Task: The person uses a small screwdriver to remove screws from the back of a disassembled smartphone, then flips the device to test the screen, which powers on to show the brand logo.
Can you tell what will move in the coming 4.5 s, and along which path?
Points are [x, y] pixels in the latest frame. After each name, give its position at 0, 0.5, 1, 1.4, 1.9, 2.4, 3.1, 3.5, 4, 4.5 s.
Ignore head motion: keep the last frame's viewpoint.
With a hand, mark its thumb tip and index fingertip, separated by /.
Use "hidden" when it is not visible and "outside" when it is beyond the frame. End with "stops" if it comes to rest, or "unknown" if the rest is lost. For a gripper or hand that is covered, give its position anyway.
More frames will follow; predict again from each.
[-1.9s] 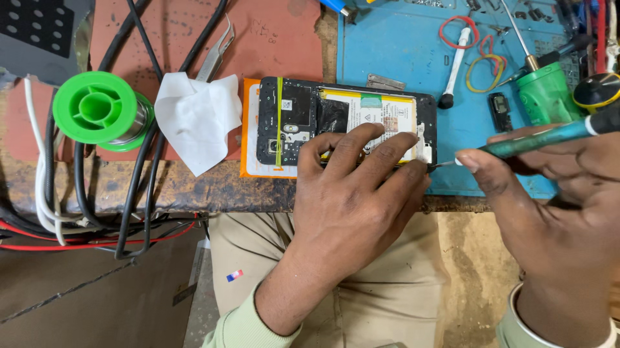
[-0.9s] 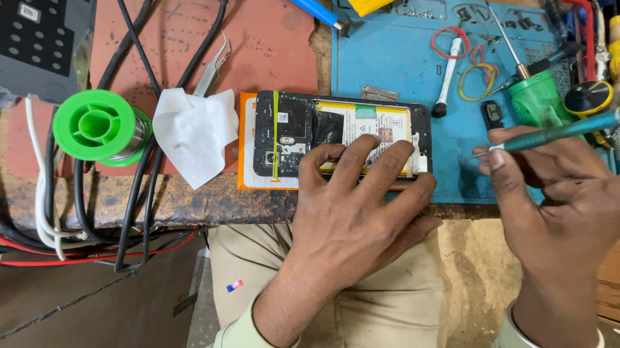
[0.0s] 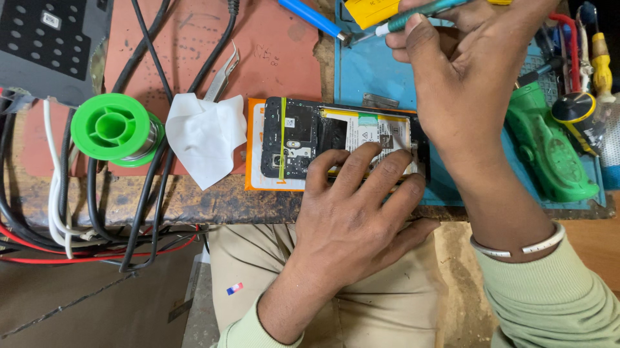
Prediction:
teal precision screwdriver: [426, 12] [419, 16] [516, 135] [514, 148] [516, 169] [504, 165] [490, 115] [389, 55] stops
left hand: [430, 227]/[411, 190] [436, 225]/[410, 185] [404, 170]/[373, 155] [405, 176]/[387, 163] [399, 180]/[393, 165] [392, 183]/[397, 158] [405, 211]/[383, 184] [328, 193]/[252, 164] [328, 194]/[259, 169] [326, 195]/[268, 169]
right hand: [424, 31]/outside [427, 40]/outside [531, 147]/[504, 135] [527, 161]/[500, 159] [525, 176]/[517, 160] [481, 172]/[464, 179] [473, 126]/[461, 122] [366, 76]/[486, 10] [364, 80]/[472, 14] [366, 93]/[464, 20]

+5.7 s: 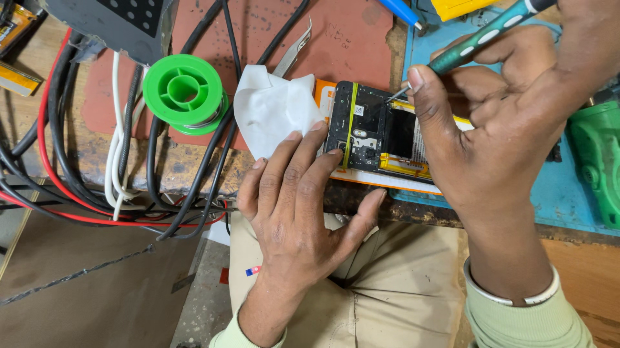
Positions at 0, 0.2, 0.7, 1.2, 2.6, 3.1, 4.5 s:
teal precision screwdriver: [468, 48] [465, 47] [460, 47] [463, 48] [422, 27] [411, 32] [400, 18]
left hand: [376, 188]/[331, 150] [377, 190]/[332, 152] [375, 190]/[332, 152] [365, 177]/[331, 152] stops
right hand: [433, 99]/[552, 49] [432, 99]/[555, 37] [419, 91]/[552, 20] [419, 89]/[549, 24] [389, 67]/outside [379, 73]/outside [375, 59]/outside

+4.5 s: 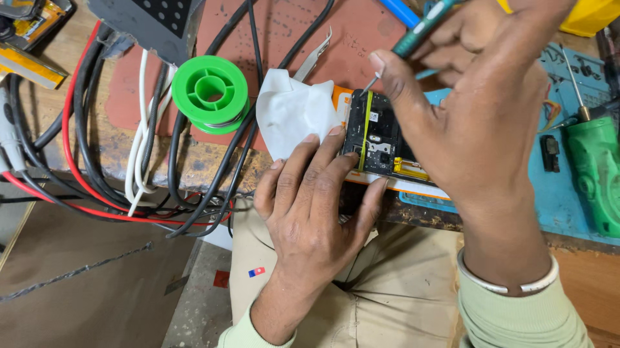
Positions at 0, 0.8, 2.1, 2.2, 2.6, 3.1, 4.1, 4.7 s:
teal precision screwdriver: [420, 31] [429, 36] [573, 140] [581, 173] [588, 194] [592, 169] hidden outside
left hand: [377, 180]/[347, 154] [376, 179]/[346, 156] [379, 178]/[321, 154] [377, 179]/[318, 156] [370, 180]/[318, 154] [366, 178]/[318, 155] stops
right hand: [393, 68]/outside [396, 71]/outside [560, 158]/[545, 154] [576, 180]/[559, 177] [547, 201]/[569, 197] [548, 180]/outside outside outside

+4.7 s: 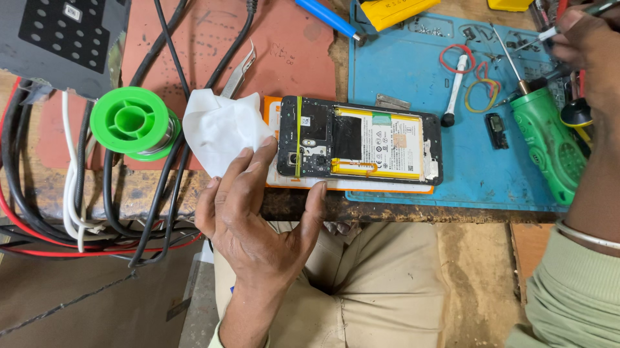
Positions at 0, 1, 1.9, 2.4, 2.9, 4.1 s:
teal precision screwdriver: [576, 20] [520, 60] [388, 99] [373, 107] [331, 120] [327, 109]
left hand: [317, 182]/[255, 168] [324, 181]/[253, 170] [333, 180]/[269, 201] [332, 181]/[271, 202] [329, 180]/[291, 180] [328, 178]/[294, 180]
right hand: [576, 24]/[571, 19] [541, 74]/[527, 65] [356, 120]/[476, 33] [348, 140]/[459, 43] [332, 155]/[364, 63] [329, 154]/[360, 46]

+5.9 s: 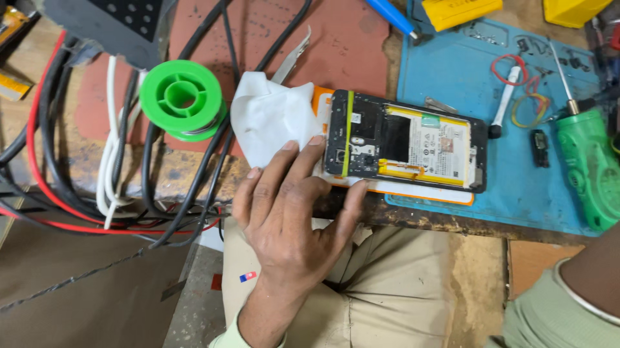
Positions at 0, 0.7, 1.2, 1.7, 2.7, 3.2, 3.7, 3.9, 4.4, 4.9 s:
teal precision screwdriver: hidden hidden [619, 51] [612, 33] [608, 45] [513, 84] [536, 80] [531, 100] [511, 130] [485, 119]
left hand: [359, 180]/[324, 187] [344, 184]/[315, 190] [345, 183]/[314, 188] [345, 183]/[313, 189] [355, 179]/[323, 187] [359, 180]/[325, 188] [358, 185]/[323, 191] [356, 191]/[321, 200] [354, 210]/[322, 217] [355, 207]/[321, 216]

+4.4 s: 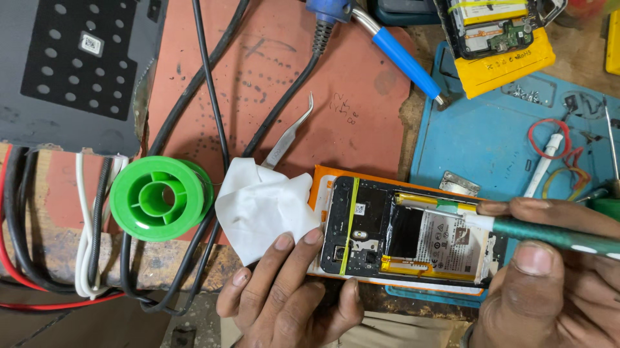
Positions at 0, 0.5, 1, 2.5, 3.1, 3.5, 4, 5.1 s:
teal precision screwdriver: [538, 235] [509, 219] [503, 221] [483, 183] [463, 171] [465, 164] [473, 166] [524, 153]
left hand: [352, 274]/[317, 283] [353, 273]/[316, 283] [350, 272]/[316, 282] [351, 257]/[320, 271] [349, 250]/[320, 265] [348, 251]/[320, 264] [350, 253]/[349, 226] [365, 263]/[358, 213]
right hand: [522, 233]/[522, 219] [492, 218]/[499, 197] [481, 219]/[492, 194] [440, 199]/[605, 184] [424, 185]/[574, 164] [424, 177]/[579, 134] [431, 185]/[577, 131] [472, 149]/outside

